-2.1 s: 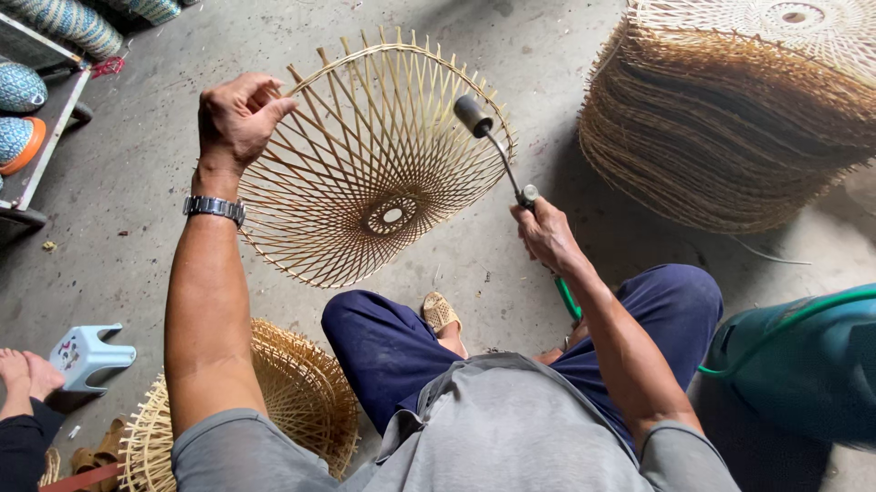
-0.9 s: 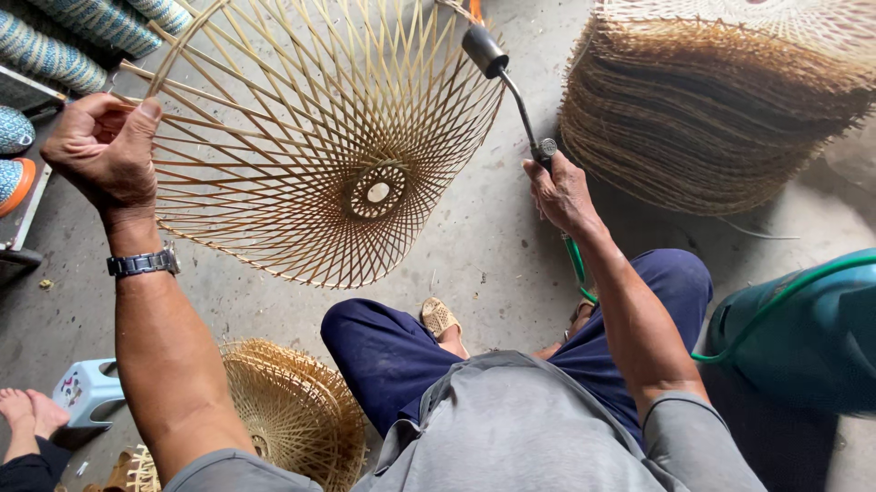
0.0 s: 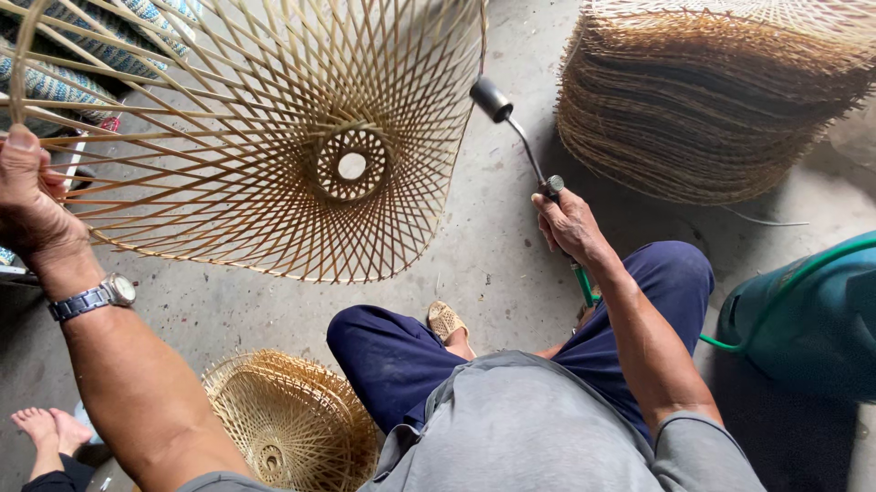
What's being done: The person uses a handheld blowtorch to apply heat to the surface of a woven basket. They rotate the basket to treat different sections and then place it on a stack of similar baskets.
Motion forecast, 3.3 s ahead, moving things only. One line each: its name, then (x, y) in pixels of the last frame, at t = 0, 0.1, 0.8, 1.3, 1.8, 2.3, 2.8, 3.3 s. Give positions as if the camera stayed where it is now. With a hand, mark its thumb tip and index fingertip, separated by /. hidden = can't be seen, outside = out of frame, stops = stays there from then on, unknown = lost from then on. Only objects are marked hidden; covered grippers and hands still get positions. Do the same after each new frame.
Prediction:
handheld gas blowtorch: (534, 161) (530, 175) (479, 233) (470, 201) (493, 188) (462, 215) (510, 149) (522, 163)
round woven bamboo basket: (352, 165) (349, 153) (316, 85) (346, 110) (375, 132) (394, 152) (418, 180) (426, 206)
left hand: (26, 145)/(31, 154) (19, 144)/(24, 157) outside (31, 70)/(39, 95) (114, 70)/(107, 81) (169, 68)/(160, 84) (233, 86)/(225, 92) (306, 88)/(292, 93)
right hand: (537, 195)/(543, 211) (534, 203)/(541, 219) (498, 254)/(511, 265) (481, 232)/(492, 247) (505, 221)/(513, 234) (493, 245)/(493, 250) (515, 194)/(520, 207) (527, 198)/(534, 213)

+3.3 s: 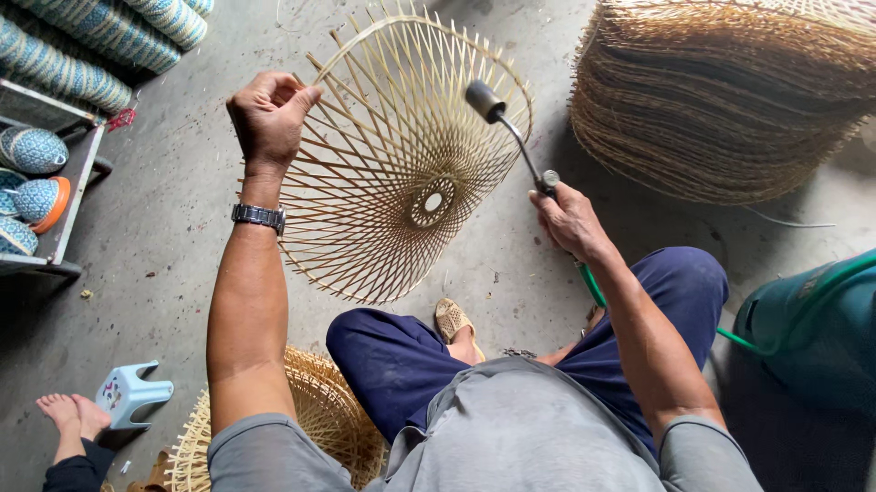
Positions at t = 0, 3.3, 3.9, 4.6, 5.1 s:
handheld gas blowtorch: (528, 157) (498, 192) (487, 191) (562, 164) (575, 206)
round woven bamboo basket: (433, 201) (398, 97) (424, 139) (452, 225) (468, 261)
left hand: (315, 86)/(301, 92) (146, 40)/(144, 58) (222, 52)/(216, 55) (407, 187)/(397, 186) (490, 299)/(469, 272)
right hand: (533, 192)/(541, 208) (510, 228)/(518, 241) (515, 226)/(529, 242) (558, 211)/(566, 224) (567, 252)/(575, 252)

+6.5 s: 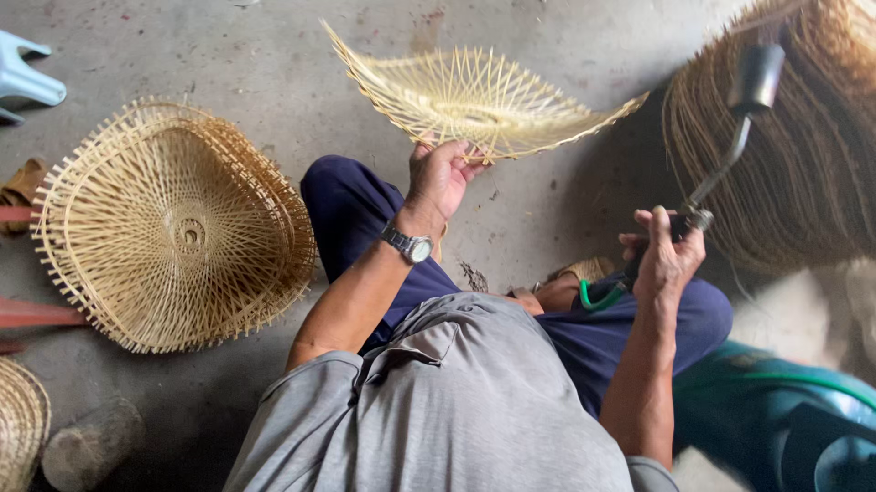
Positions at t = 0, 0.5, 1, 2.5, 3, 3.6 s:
handheld gas blowtorch: (719, 172) (683, 177) (629, 205) (725, 234) outside outside
round woven bamboo basket: (472, 113) (249, 68) (86, 239) (196, 220) stops
left hand: (462, 146)/(455, 129) (283, 215)/(241, 187) (176, 308)/(135, 310) (322, 260)/(324, 259) (504, 105)/(506, 87) outside/(871, 142)
right hand: (662, 211)/(664, 214) (634, 214)/(643, 210) (595, 238)/(600, 240) (666, 272)/(663, 279) (860, 300)/(853, 301) (873, 306)/(864, 303)

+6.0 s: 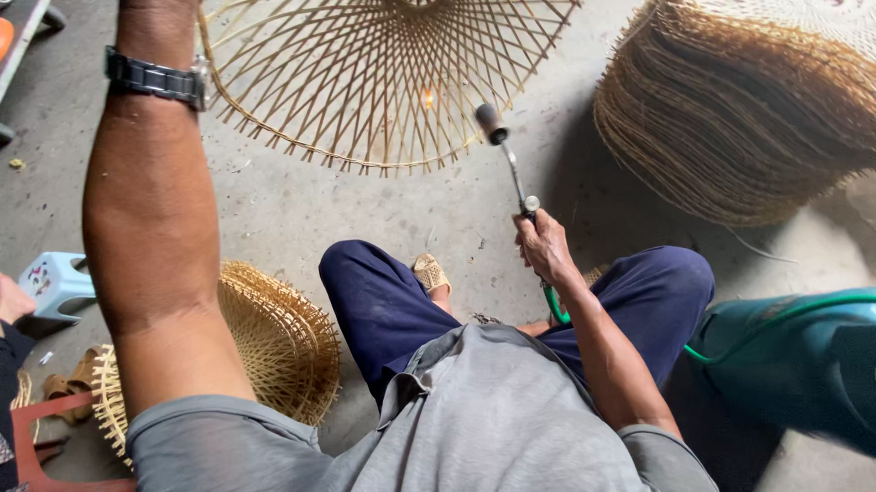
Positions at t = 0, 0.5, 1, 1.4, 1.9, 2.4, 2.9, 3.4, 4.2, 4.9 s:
handheld gas blowtorch: (516, 178) (526, 181) (550, 153) (577, 145) (589, 165) (539, 153) (596, 141) (634, 151) (616, 151) (640, 122)
round woven bamboo basket: hidden hidden (468, 13) (473, 20) (473, 29) (484, 55) (471, 69) (477, 76) (469, 93) (469, 107)
right hand: (519, 217)/(521, 231) (529, 223)/(535, 228) (544, 189)/(548, 210) (561, 180)/(561, 204) (574, 194)/(575, 214) (544, 200)/(546, 213) (581, 188)/(579, 198) (608, 188)/(605, 204) (601, 199)/(602, 210) (617, 171)/(617, 187)

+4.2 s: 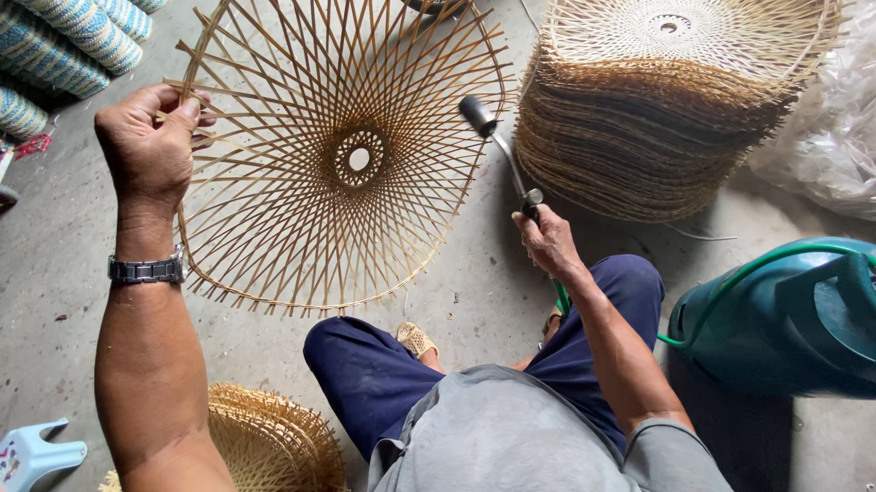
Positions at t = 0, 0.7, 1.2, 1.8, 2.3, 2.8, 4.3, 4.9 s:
handheld gas blowtorch: (513, 171) (520, 143) (494, 169) (514, 143) (548, 111) (507, 102) (488, 148) (456, 152)
round woven bamboo basket: (359, 159) (364, 169) (362, 170) (370, 165) (382, 167) (400, 167) (402, 141) (399, 142)
left hand: (192, 101)/(204, 93) (215, 107)/(221, 101) (221, 106)/(225, 100) (235, 94)/(240, 90) (254, 98)/(259, 93) (278, 107)/(285, 101) (275, 106)/(279, 95) (270, 102)/(272, 88)
right hand: (515, 214)/(520, 222) (516, 187)/(523, 200) (505, 208)/(506, 215) (516, 193)/(514, 198) (537, 163)/(541, 183) (506, 151)/(508, 169) (484, 198)/(490, 213) (464, 201)/(473, 212)

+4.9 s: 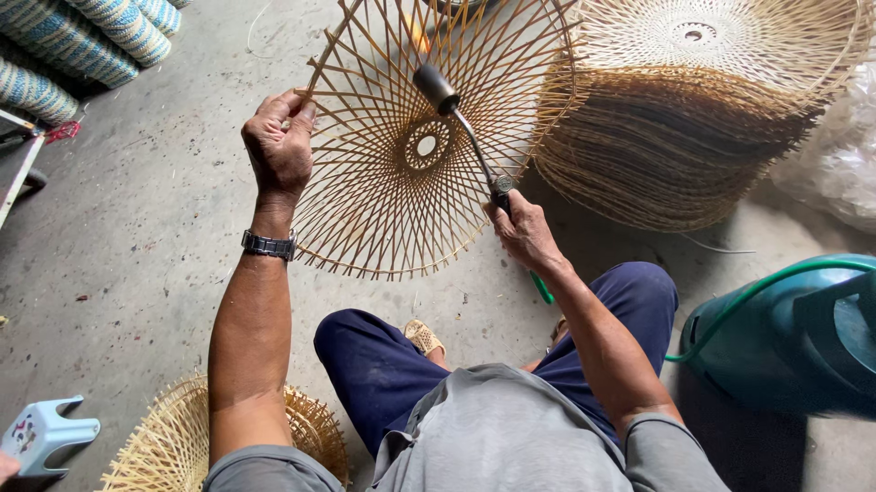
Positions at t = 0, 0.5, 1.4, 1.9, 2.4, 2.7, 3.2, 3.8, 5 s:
handheld gas blowtorch: (480, 156) (485, 166) (469, 145) (442, 186) (421, 228) (429, 232) (462, 217) (481, 213) (503, 221)
round woven bamboo basket: (426, 145) (427, 136) (446, 125) (452, 86) (452, 87) (445, 97) (447, 97) (440, 92) (410, 74)
left hand: (309, 106)/(311, 93) (298, 98)/(300, 87) (305, 101)/(306, 90) (300, 87)/(302, 73) (294, 69)/(300, 64) (276, 49)/(262, 93) (286, 45)/(280, 78) (273, 53)/(287, 58) (230, 76)/(236, 66)
right hand: (486, 204)/(495, 215) (490, 215)/(497, 227) (471, 198)/(476, 212) (463, 231)/(460, 241) (447, 264)/(455, 271) (448, 265)/(459, 275) (471, 252)/(486, 264) (491, 251)/(497, 258) (509, 257)/(516, 270)

